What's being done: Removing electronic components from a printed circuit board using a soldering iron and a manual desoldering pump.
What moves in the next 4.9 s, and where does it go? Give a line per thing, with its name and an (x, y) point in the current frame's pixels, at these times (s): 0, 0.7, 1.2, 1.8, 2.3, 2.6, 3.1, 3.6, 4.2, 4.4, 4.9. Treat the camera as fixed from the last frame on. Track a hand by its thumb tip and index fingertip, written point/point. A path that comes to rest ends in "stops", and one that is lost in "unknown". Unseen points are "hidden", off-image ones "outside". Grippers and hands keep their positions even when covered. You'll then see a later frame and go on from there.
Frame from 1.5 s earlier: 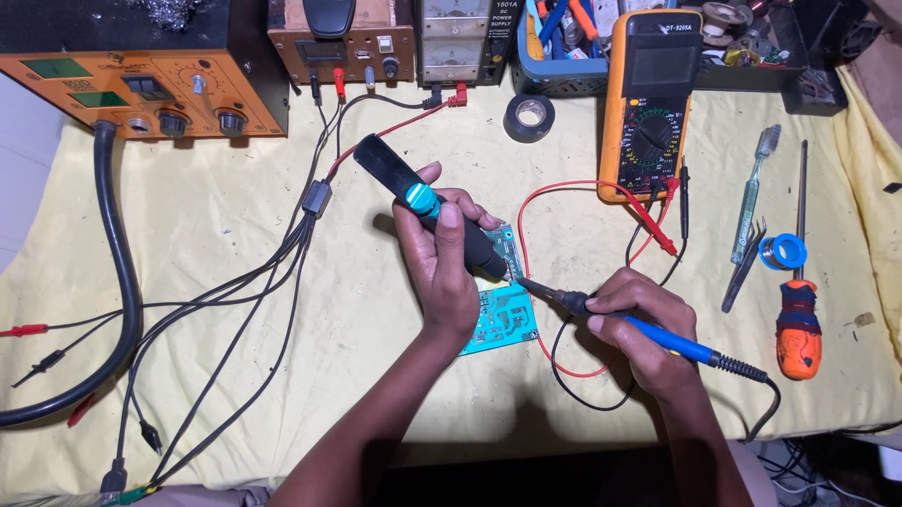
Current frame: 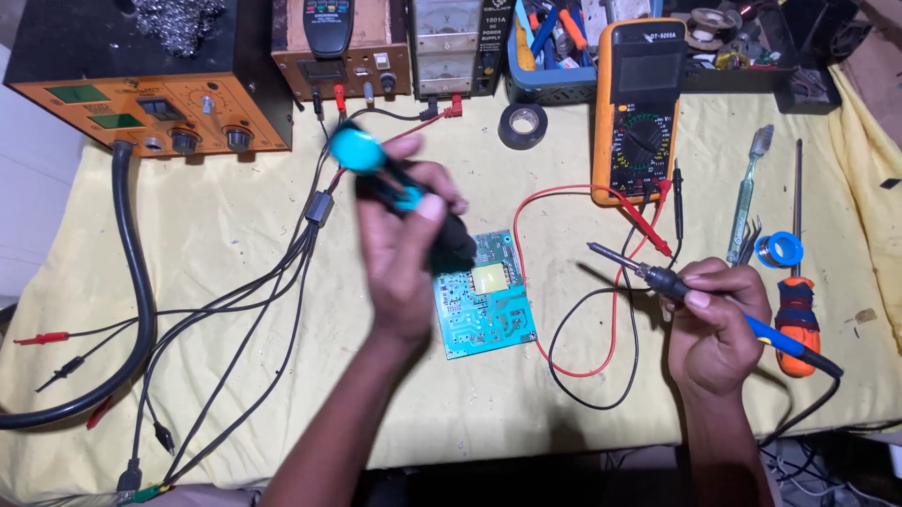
black and teal desoldering pump: (411, 201) (306, 235) (428, 242) (412, 234) (384, 192) (374, 181) (369, 204) (397, 213) (433, 222) (433, 221) (370, 197)
blue-handled soldering iron: (705, 303) (671, 309) (597, 312) (569, 305) (625, 293) (605, 300) (605, 292) (639, 270) (654, 276) (630, 292) (597, 290)
green circuit board: (483, 293) (483, 293) (484, 295) (483, 274) (486, 261) (486, 261) (486, 261) (486, 261) (491, 261) (492, 257) (481, 249)
left hand: (431, 201)/(413, 149) (292, 225)/(324, 213) (449, 250)/(440, 255) (434, 245)/(423, 250) (408, 201)/(393, 179) (394, 155)/(390, 153) (386, 180)/(379, 174) (438, 213)/(437, 202) (450, 235)/(437, 223) (461, 231)/(437, 216) (411, 165)/(408, 169)
right hand: (699, 303)/(697, 290) (660, 303)/(656, 287) (559, 314)/(563, 292) (530, 312)/(534, 287) (611, 294)/(604, 252) (569, 286)/(575, 272) (580, 287)/(579, 268) (657, 268)/(631, 245) (672, 270)/(657, 258) (614, 286)/(615, 273) (572, 279)/(572, 274)

